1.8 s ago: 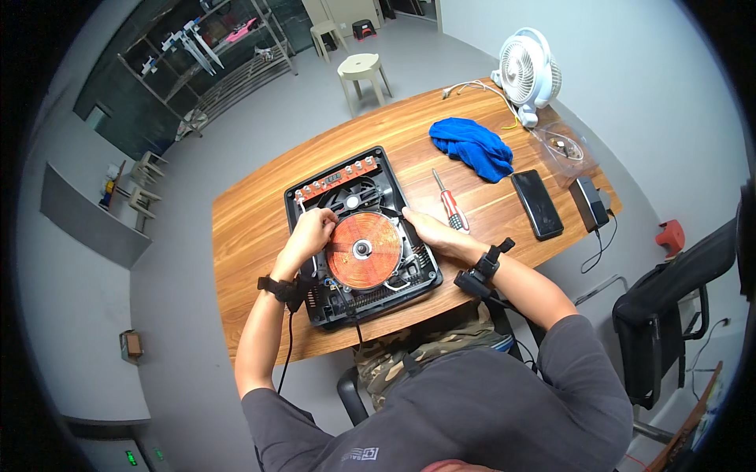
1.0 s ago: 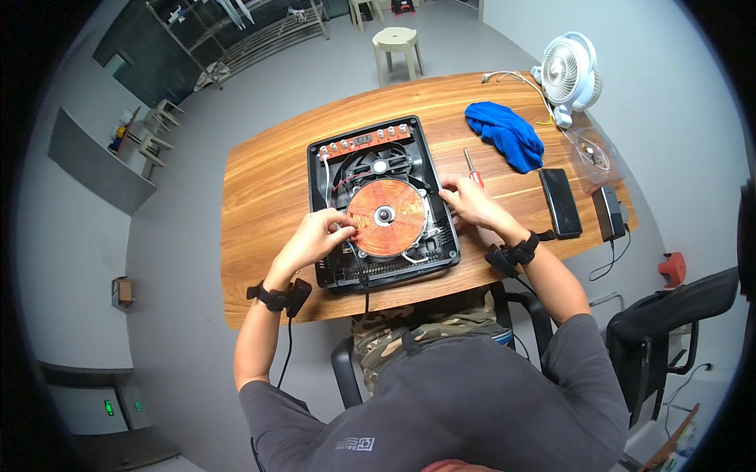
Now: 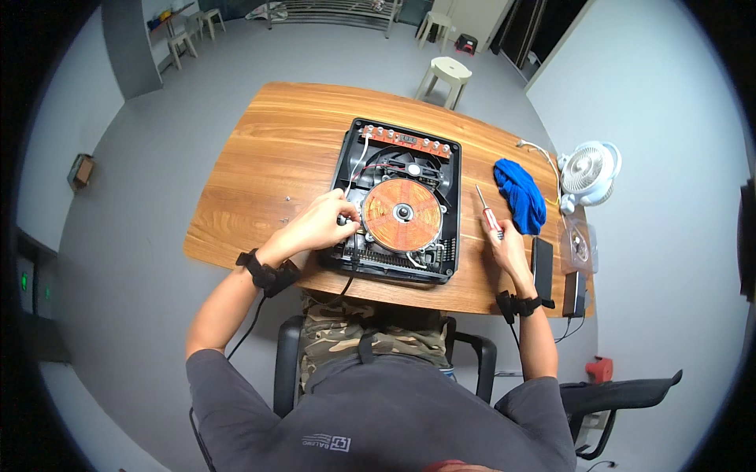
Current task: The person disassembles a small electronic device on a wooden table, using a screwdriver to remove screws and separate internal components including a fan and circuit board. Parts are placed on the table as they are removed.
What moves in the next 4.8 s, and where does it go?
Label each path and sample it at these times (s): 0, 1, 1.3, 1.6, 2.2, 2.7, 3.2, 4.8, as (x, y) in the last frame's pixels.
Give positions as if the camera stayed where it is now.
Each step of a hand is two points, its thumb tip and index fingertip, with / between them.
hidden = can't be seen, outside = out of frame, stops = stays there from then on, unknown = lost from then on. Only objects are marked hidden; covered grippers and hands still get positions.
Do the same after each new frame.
red-handled screwdriver: (490, 218) (385, 211) (384, 214) (383, 219) (385, 217) (382, 221) (380, 227) (373, 222)
left hand: (357, 226)/(354, 220) (374, 221)/(375, 210) (379, 220)/(381, 211) (380, 224)/(381, 213) (382, 221)/(383, 211) (380, 224)/(380, 213) (371, 224)/(360, 210) (371, 207)/(363, 196)
right hand: (491, 229)/(496, 227) (384, 201)/(399, 170) (385, 204)/(399, 173) (385, 207)/(398, 177) (385, 205)/(398, 176) (374, 216)/(392, 188) (359, 193)/(373, 176) (357, 188)/(369, 175)

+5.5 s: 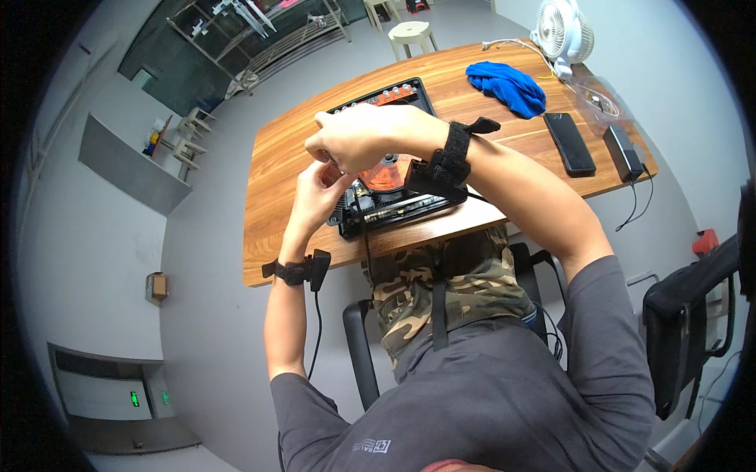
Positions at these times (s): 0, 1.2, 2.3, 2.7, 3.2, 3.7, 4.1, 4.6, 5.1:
red-handled screwdriver: (334, 169) (331, 168) (353, 155) (361, 145) (371, 138) (427, 95) (484, 135) (486, 141) (482, 153)
left hand: (355, 177)/(348, 165) (359, 175)/(348, 165) (363, 194)/(365, 187) (366, 192)/(367, 187) (371, 187)/(365, 188) (310, 201)/(307, 200) (313, 213)/(311, 210) (307, 214)/(306, 210) (294, 212)/(294, 210)
right hand: (335, 166)/(332, 151) (330, 165)/(327, 141) (336, 149)/(348, 123) (349, 140)/(358, 118) (357, 131)/(368, 109) (408, 68)/(425, 57) (466, 114)/(475, 90) (467, 122)/(479, 108) (461, 126)/(473, 115)

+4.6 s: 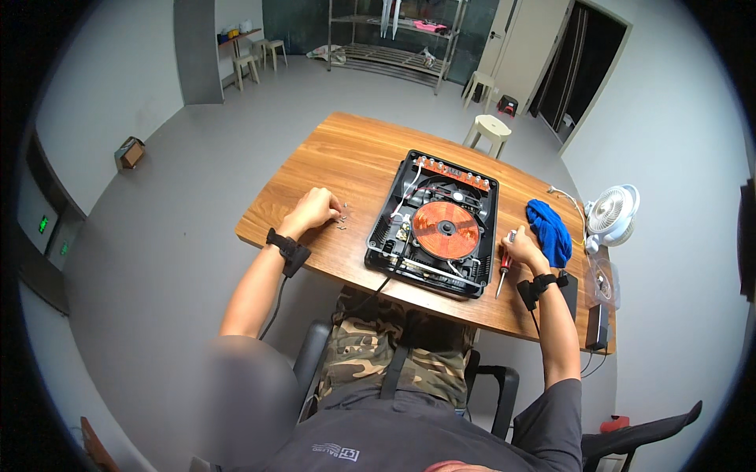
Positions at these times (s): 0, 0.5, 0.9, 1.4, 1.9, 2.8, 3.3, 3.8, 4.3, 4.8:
red-handled screwdriver: (506, 260) (498, 266) (495, 270) (492, 278) (491, 276) (531, 185) (506, 168) (503, 167) stops
left hand: (335, 215)/(335, 210) (329, 205)/(328, 203) (344, 193)/(339, 193) (394, 187)/(392, 183) (438, 181)/(442, 174) (454, 190)/(460, 183) stops
right hand: (503, 237)/(517, 232) (498, 237)/(510, 234) (497, 239)/(508, 237) (495, 242)/(505, 241) (493, 244)/(504, 243) (530, 168)/(543, 166) (505, 155)/(519, 148) (502, 154)/(516, 147) (500, 153)/(511, 146) (491, 150)/(497, 146)

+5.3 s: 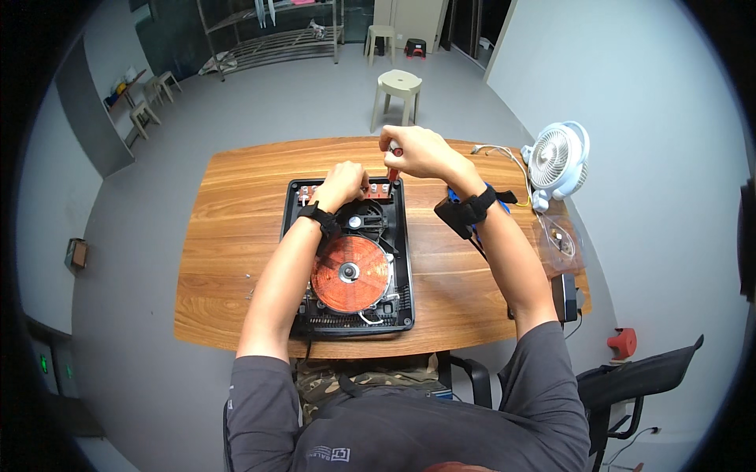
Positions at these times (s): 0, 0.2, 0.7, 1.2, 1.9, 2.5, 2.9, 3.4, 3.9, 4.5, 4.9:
red-handled screwdriver: (393, 168) (393, 167) (397, 167) (392, 167) (391, 171) (396, 166) (393, 166) (394, 166) (409, 162) (464, 243) (429, 277)
right hand: (387, 151)/(389, 147) (381, 143)/(390, 145) (392, 147)/(403, 138) (381, 146)/(383, 134) (372, 152)/(393, 141) (391, 154)/(402, 136) (385, 155)/(397, 137) (383, 153)/(399, 137) (409, 142)/(427, 135) (455, 222)/(467, 207) (404, 272)/(407, 255)

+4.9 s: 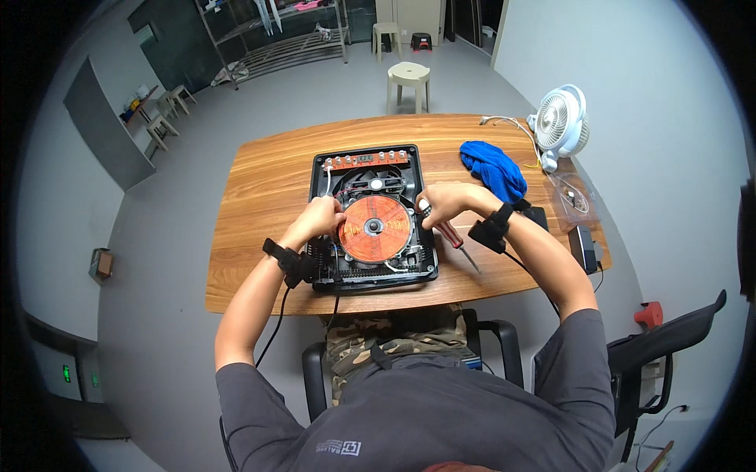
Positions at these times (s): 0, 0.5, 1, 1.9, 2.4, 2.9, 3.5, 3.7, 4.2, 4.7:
red-handled screwdriver: (449, 232) (428, 225) (425, 200) (331, 198) (325, 204) (325, 201) (320, 206) stops
round copper induction coil: (374, 228) (376, 221) (379, 196) (379, 203) stops
left hand: (344, 216)/(338, 218) (349, 211)/(341, 221) (354, 186)/(345, 192) (332, 221)/(335, 209) (334, 219)/(334, 214) (335, 219)/(331, 216) (330, 219)/(328, 207) (332, 216)/(329, 205) (324, 215)/(321, 206) (330, 214)/(326, 204)
right hand: (425, 227)/(427, 214) (412, 207)/(424, 207) (410, 179)/(429, 183) (319, 189)/(328, 172) (312, 199)/(320, 180) (311, 199)/(320, 178) (313, 205)/(321, 187) (308, 203)/(330, 185) (312, 209)/(315, 194) (316, 205)/(313, 190)

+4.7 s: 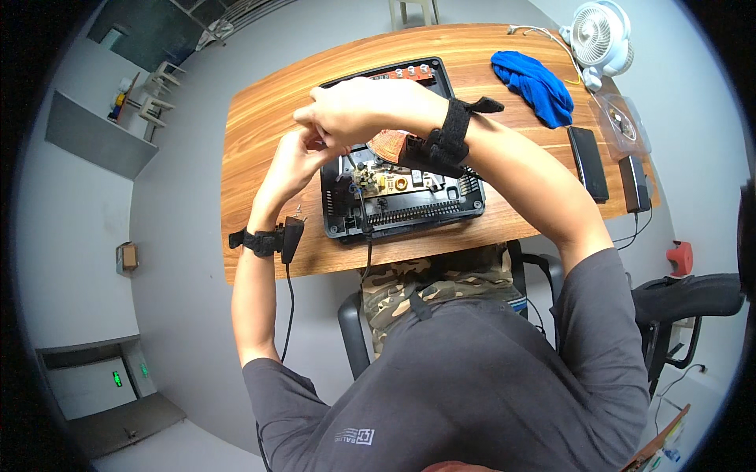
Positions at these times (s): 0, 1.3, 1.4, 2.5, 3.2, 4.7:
red-handled screwdriver: (330, 142) (323, 141) (323, 141) (322, 138) (322, 130) (310, 131)
left hand: (346, 151)/(338, 139) (347, 155)/(341, 147) (347, 155)/(343, 147) (337, 155)/(334, 146) (336, 168)/(338, 161) (293, 215)/(291, 208)
right hand: (325, 144)/(319, 126) (316, 137)/(316, 115) (317, 137)/(317, 115) (316, 143)/(322, 115) (296, 121)/(312, 99) (290, 128)/(312, 112)

